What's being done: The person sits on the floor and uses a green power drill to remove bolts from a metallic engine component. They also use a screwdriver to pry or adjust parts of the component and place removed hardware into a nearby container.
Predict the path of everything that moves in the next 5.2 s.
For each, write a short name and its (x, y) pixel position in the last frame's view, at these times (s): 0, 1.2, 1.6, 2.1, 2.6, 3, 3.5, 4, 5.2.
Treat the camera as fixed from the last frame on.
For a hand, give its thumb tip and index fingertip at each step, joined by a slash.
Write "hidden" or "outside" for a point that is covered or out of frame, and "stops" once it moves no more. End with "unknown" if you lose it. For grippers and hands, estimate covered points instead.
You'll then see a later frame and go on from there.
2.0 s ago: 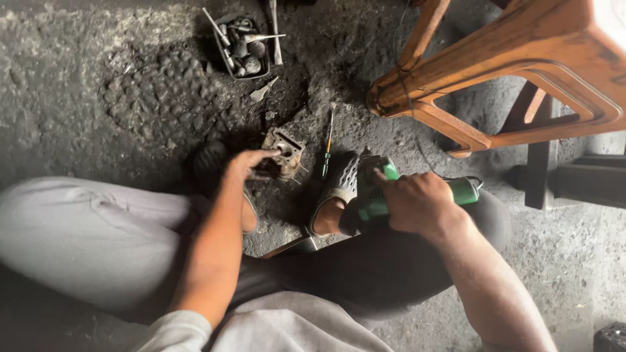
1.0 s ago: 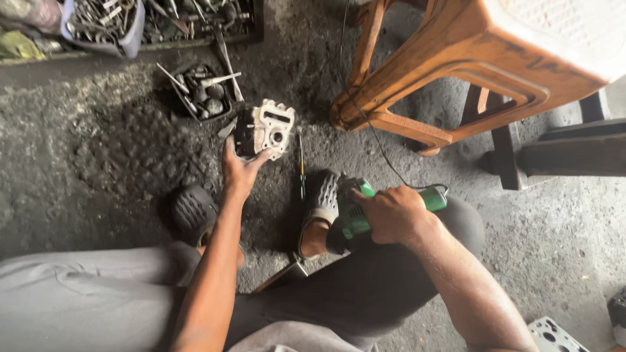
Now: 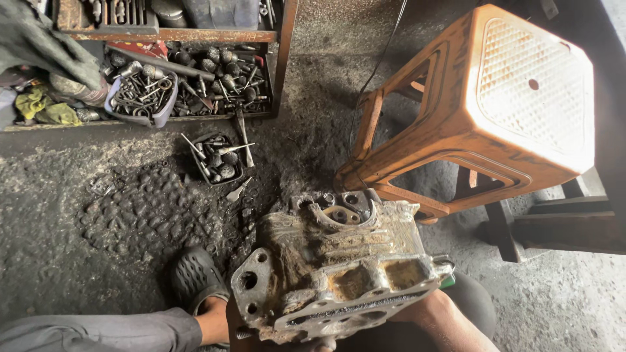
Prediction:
green power drill: (442, 278) (370, 280) (369, 284) (369, 284) (351, 290) (342, 291) (339, 293) (337, 281) (341, 274)
metal engine cylinder head: (337, 266) (282, 202) (272, 246) (269, 241) (267, 242) (266, 230) (270, 228) stops
slim metal grinding bit: hidden hidden hidden hidden hidden (301, 240) (286, 237) stops
left hand: (262, 281)/(310, 244) (283, 209)/(269, 211) (273, 255)/(262, 231) (268, 227)/(271, 222) (248, 236)/(225, 254) (255, 229)/(258, 238) (263, 211)/(242, 214) (266, 218)/(241, 236) (272, 220)/(241, 230)
right hand: (357, 305)/(348, 268) (392, 300)/(359, 257) (391, 301)/(360, 258) (395, 305)/(362, 261) (382, 313)/(344, 269) (379, 321)/(342, 271) (378, 330)/(341, 271) (366, 306)/(341, 250) (373, 302)/(352, 247)

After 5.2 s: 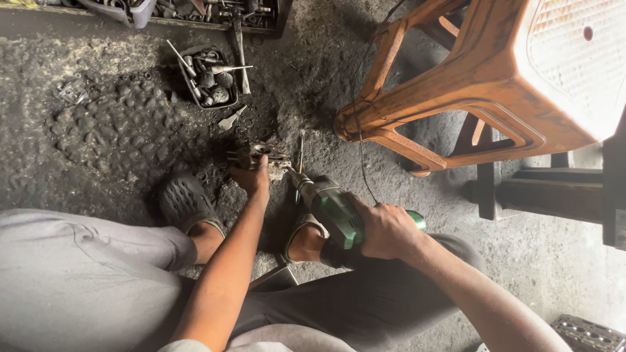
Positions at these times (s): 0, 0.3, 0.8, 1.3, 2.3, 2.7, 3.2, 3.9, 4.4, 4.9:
green power drill: (336, 213) (343, 211) (335, 208) (346, 206) (333, 221) (330, 209) (338, 199) (323, 224) (326, 245) (329, 244)
metal engine cylinder head: (266, 161) (264, 158) (260, 159) (257, 158) (263, 160) (262, 159) (261, 158) (264, 159) (255, 175) (255, 175)
slim metal grinding bit: (289, 170) (297, 177) (286, 171) (298, 165) (285, 169) (290, 169) (288, 167) (287, 169) (307, 200) (309, 196)
left hand: (265, 155)/(232, 162) (261, 149)/(228, 157) (255, 148)/(229, 155) (259, 152)/(228, 156) (257, 151)/(232, 154) (256, 147)/(234, 150) (253, 143)/(236, 140) (255, 143)/(233, 147) (254, 178)/(241, 182) (278, 190)/(258, 195)
right hand: (364, 241)/(351, 189) (371, 236)/(357, 195) (363, 235)/(347, 192) (377, 229)/(359, 185) (345, 245)/(320, 221) (352, 236)/(344, 187) (366, 234)/(353, 183) (353, 253)/(328, 204) (352, 264)/(330, 225) (358, 260)/(334, 221)

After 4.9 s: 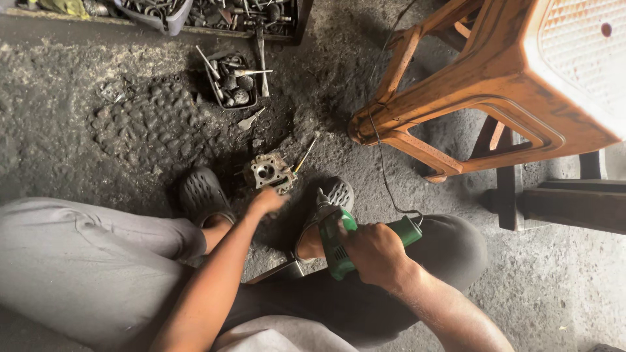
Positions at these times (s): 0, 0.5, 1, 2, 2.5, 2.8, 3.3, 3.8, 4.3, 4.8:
green power drill: (338, 242) (328, 224) (281, 177) (320, 230) (325, 245) (320, 242) (324, 231) (304, 203) (296, 211) (304, 217)
slim metal grinding bit: (321, 195) (293, 151) (220, 123) (301, 174) (319, 197) (310, 193) (323, 189) (253, 112) (245, 113) (256, 135)
left hand: (293, 192)/(274, 197) (314, 164)/(316, 167) (244, 129)/(245, 133) (322, 184)/(322, 189) (246, 141)/(249, 148) (256, 146)/(258, 151) (312, 170)/(306, 181) (269, 132)/(283, 133) (276, 141)/(273, 143) (278, 145)/(284, 156)
right hand: (367, 260)/(344, 221) (358, 257)/(342, 211) (301, 195)/(281, 178) (342, 262)/(323, 225) (351, 273)/(332, 232) (347, 268)/(328, 233) (351, 257)/(333, 223) (313, 248)/(311, 197) (303, 262)/(310, 198) (330, 252)/(309, 201)

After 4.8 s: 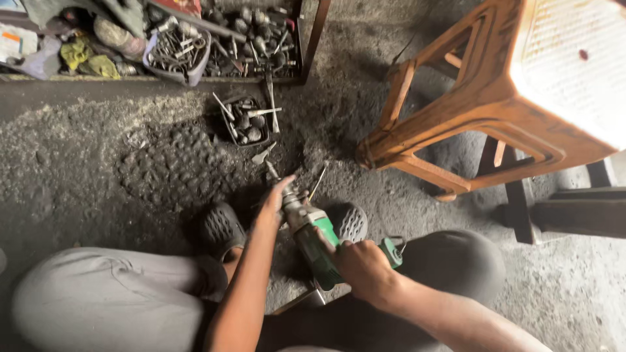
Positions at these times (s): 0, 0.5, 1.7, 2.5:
green power drill: (320, 246) (331, 274) (335, 281) (333, 271)
left hand: (290, 177)/(296, 187) (278, 177)/(282, 187) (259, 151)/(245, 141) (293, 167)/(289, 160)
right hand: (350, 280)/(325, 230) (356, 301)/(329, 266) (345, 305)/(331, 274) (348, 300)/(325, 261)

